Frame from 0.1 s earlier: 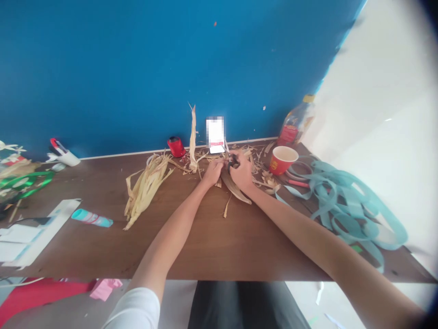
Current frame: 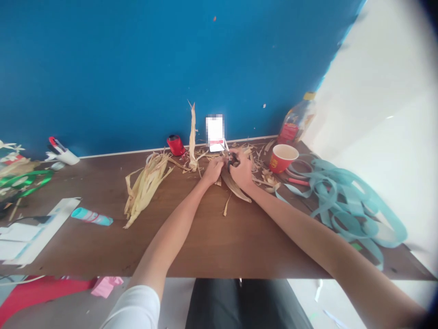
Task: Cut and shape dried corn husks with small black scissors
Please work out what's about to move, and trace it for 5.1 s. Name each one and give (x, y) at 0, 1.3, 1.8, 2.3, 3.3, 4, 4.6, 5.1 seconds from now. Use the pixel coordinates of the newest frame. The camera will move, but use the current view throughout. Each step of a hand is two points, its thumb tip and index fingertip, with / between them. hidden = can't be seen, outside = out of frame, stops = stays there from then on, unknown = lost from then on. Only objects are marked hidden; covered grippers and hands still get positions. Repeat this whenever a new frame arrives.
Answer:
right hand: (230, 164)/(228, 152) (234, 161)/(236, 150) (234, 160)/(237, 149) (233, 160)/(237, 149) (231, 160)/(235, 149) (231, 161)/(235, 149) (230, 162)/(233, 152) (229, 162)/(231, 151)

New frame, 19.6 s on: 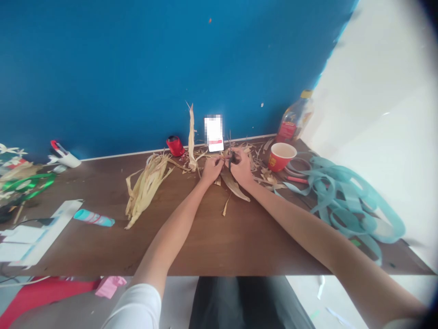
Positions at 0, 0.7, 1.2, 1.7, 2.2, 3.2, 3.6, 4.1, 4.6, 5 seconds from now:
small black scissors: (233, 154) (235, 155) (233, 156) (235, 155) (234, 156) (232, 155) (231, 158) (233, 155) (224, 164) (217, 170)
small dried corn husk piece: (225, 157) (226, 158) (225, 157) (225, 157) (223, 156) (217, 155) (215, 157) (208, 156) (213, 157) (215, 155)
left hand: (223, 159)/(226, 163) (224, 159)/(226, 164) (223, 159)/(224, 166) (222, 159)/(224, 167) (224, 157)/(224, 163) (220, 156)/(224, 153) (220, 155)/(221, 160) (208, 154)/(211, 153) (217, 156)/(220, 156) (214, 154)/(215, 154)
right hand: (228, 161)/(228, 149) (228, 159)/(229, 150) (227, 161)/(228, 150) (228, 158)/(228, 150) (228, 159)/(228, 150) (229, 160)/(230, 151) (227, 161)/(229, 155) (231, 162)/(239, 152) unknown

